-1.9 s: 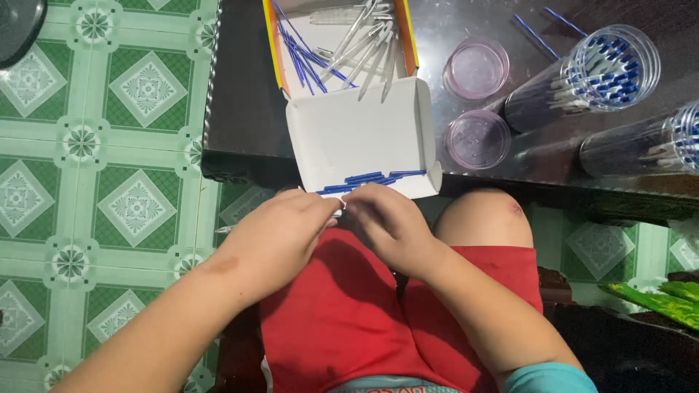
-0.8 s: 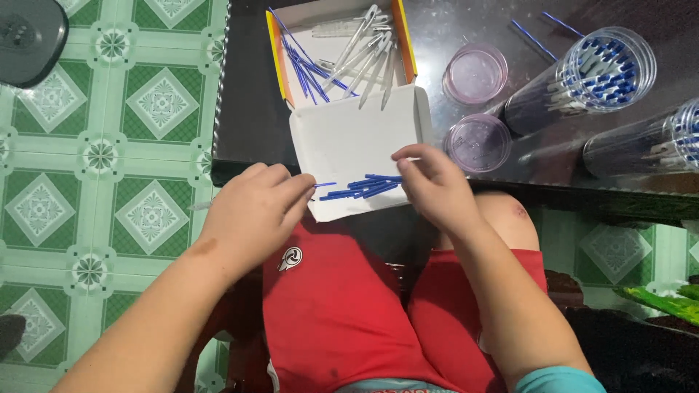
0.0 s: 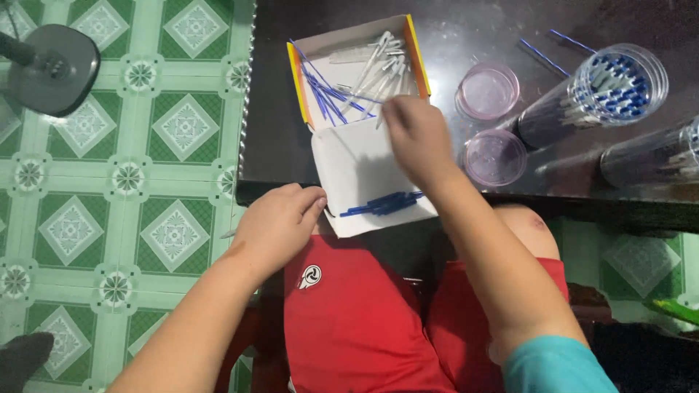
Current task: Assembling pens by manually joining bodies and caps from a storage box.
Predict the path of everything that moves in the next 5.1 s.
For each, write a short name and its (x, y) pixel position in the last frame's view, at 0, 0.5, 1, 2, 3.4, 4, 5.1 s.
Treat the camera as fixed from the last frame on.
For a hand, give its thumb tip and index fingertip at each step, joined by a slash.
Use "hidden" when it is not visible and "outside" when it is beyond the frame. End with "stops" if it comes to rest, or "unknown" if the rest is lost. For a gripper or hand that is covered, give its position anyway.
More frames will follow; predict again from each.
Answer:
clear pen with white top: (271, 219) (273, 216) (284, 174) (301, 106) hidden hidden hidden
clear pen with white top: hidden hidden hidden hidden outside (382, 291) (345, 247)
left hand: (319, 204)/(322, 197) (317, 223)/(320, 215) (328, 211)/(322, 198) (324, 92)/(318, 76) (695, 210)/outside (408, 311)/(420, 281) (382, 246)/(391, 244)
right hand: (386, 105)/(386, 112) (323, 188)/(304, 207) (458, 173)/(453, 166) (528, 145)/(521, 135) outside (450, 284)/(448, 298) (437, 242)/(422, 232)

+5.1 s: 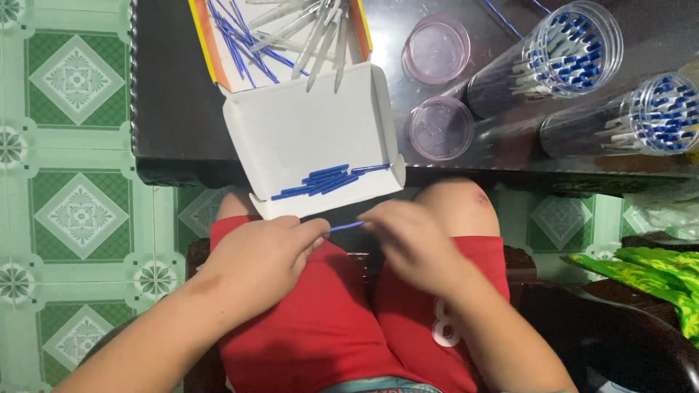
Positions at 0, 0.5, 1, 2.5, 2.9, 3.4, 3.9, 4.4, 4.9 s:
clear pen with white top: (268, 242) (250, 247) (231, 251) (310, 9) hidden hidden hidden hidden hidden
clear pen with white top: hidden hidden hidden hidden hidden hidden (680, 110) (395, 246) (334, 247)
thin blue ink refill: (344, 227) (280, 54) hidden hidden hidden hidden hidden hidden hidden
left hand: (312, 240)/(325, 234) (276, 207)/(284, 206) (287, 239)/(289, 224) (325, 11)/(299, 9) (314, 96)/(315, 61) (478, 203)/(497, 185) (496, 217)/(520, 186) (403, 269)/(403, 220) (318, 261)/(330, 265)
right hand: (377, 230)/(359, 220) (297, 68)/(301, 41) (297, 192)/(289, 215) (452, 135)/(437, 113) (415, 129)/(418, 127) (666, 111)/(664, 114) outside (449, 250)/(427, 228) (362, 238)/(358, 257)

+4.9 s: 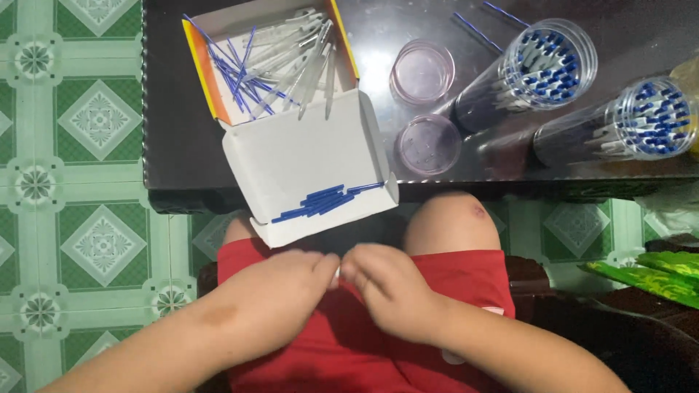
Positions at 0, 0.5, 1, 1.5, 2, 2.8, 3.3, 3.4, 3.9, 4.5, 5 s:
clear pen with white top: (325, 275) (230, 202) (227, 183) (259, 178) (291, 172) (316, 51) hidden hidden hidden hidden hidden
clear pen with white top: hidden hidden hidden hidden hidden hidden hidden hidden (645, 115) (385, 278) (290, 279)
thin blue ink refill: hidden (286, 189) (257, 169) (247, 91) hidden hidden hidden hidden hidden hidden hidden
left hand: (312, 289)/(324, 292) (266, 204)/(279, 193) (236, 189)/(252, 183) (214, 144)/(226, 140) (354, 182)/(377, 140) (325, 62)/(319, 39) (339, 181)/(352, 159) (349, 214)/(367, 190) (397, 281)/(411, 258) (384, 288)/(371, 287) (314, 286)/(347, 262)
right hand: (350, 266)/(349, 284) (374, 173)/(376, 199) (291, 158)/(278, 157) (253, 98)/(264, 92) (385, 140)/(367, 162) (552, 116)/(553, 92) (676, 135)/(689, 130) (664, 132)/(678, 128) (672, 119)/(654, 103) (443, 285)/(425, 276) (360, 262)/(367, 289)

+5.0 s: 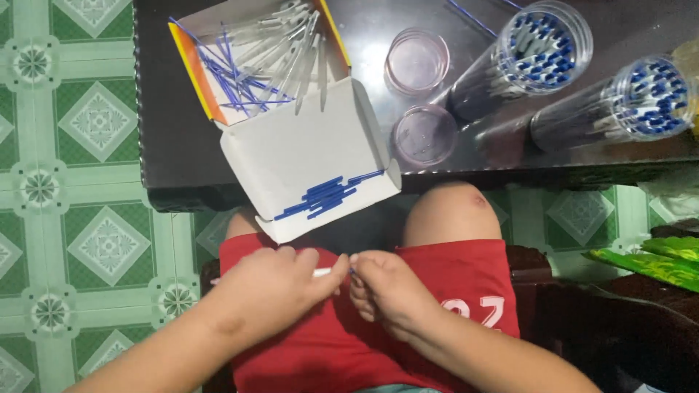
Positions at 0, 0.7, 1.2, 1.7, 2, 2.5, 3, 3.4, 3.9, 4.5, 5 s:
clear pen with white top: (284, 276) (230, 230) (214, 177) (196, 117) (253, 127) hidden hidden hidden hidden hidden hidden
clear pen with white top: hidden hidden hidden hidden hidden hidden hidden (684, 99) (378, 320) (239, 266) (251, 246)
thin blue ink refill: hidden (286, 211) (276, 62) hidden hidden hidden hidden hidden hidden hidden hidden
left hand: (308, 283)/(340, 258) (271, 219)/(285, 210) (167, 155)/(184, 151) (287, 161)/(282, 154) (324, 169)/(320, 167) (335, 58)/(336, 18) (431, 388)/(422, 378) outside/(475, 388) (369, 320)/(358, 321) (282, 281)/(303, 247) (289, 261)/(298, 256)
right hand: (354, 257)/(361, 284) (300, 213)/(285, 198) (305, 79)/(299, 83) (308, 131)/(285, 140) (374, 147)/(364, 153) (532, 115)/(524, 101) (643, 108)/(669, 113) outside (434, 327)/(409, 332) (340, 261)/(320, 266) (325, 240)/(325, 247)

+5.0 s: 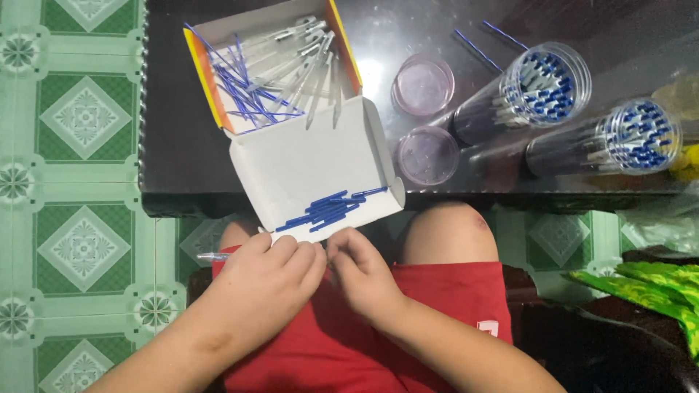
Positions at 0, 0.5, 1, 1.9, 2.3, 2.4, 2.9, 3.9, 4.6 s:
clear pen with white top: (262, 253) (240, 229) hidden hidden (213, 141) (232, 149) hidden hidden hidden
thin blue ink refill: hidden hidden (302, 200) (280, 118) (267, 113) (267, 113) hidden hidden hidden
left hand: (299, 271)/(308, 266) (263, 248)/(306, 216) (249, 218)/(286, 194) (223, 118)/(253, 91) (262, 157)/(278, 146) (277, 168)/(286, 158) (282, 100)/(315, 89) (386, 114)/(401, 95) (342, 287)/(355, 264)
right hand: (334, 251)/(334, 258) (373, 209)/(374, 203) (319, 207)/(317, 187) (307, 125)/(308, 117) (288, 121)/(261, 129) (286, 133)/(267, 143) (384, 191)/(376, 185) (629, 151)/(634, 154) (617, 138)/(601, 126)

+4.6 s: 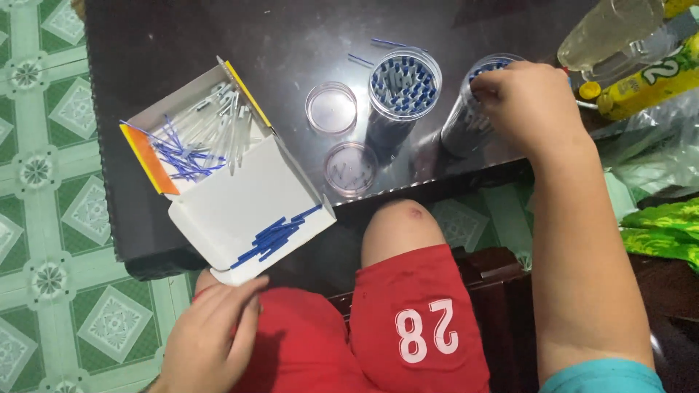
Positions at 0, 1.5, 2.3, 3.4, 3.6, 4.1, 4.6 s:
clear pen with white top: hidden (207, 308) (167, 306) (148, 290) (161, 299) hidden hidden
left hand: (256, 304)/(266, 280) (241, 309)/(269, 283) (211, 289)/(216, 281) (182, 294)/(202, 256) (202, 295)/(223, 259) (212, 287)/(235, 265) (231, 325)/(247, 309)
right hand: (489, 100)/(476, 94) (299, 263)/(315, 285) (223, 252)/(228, 276) (338, 176)/(333, 178) (332, 175)/(330, 176) (304, 185)/(304, 184) (241, 257)/(218, 291)

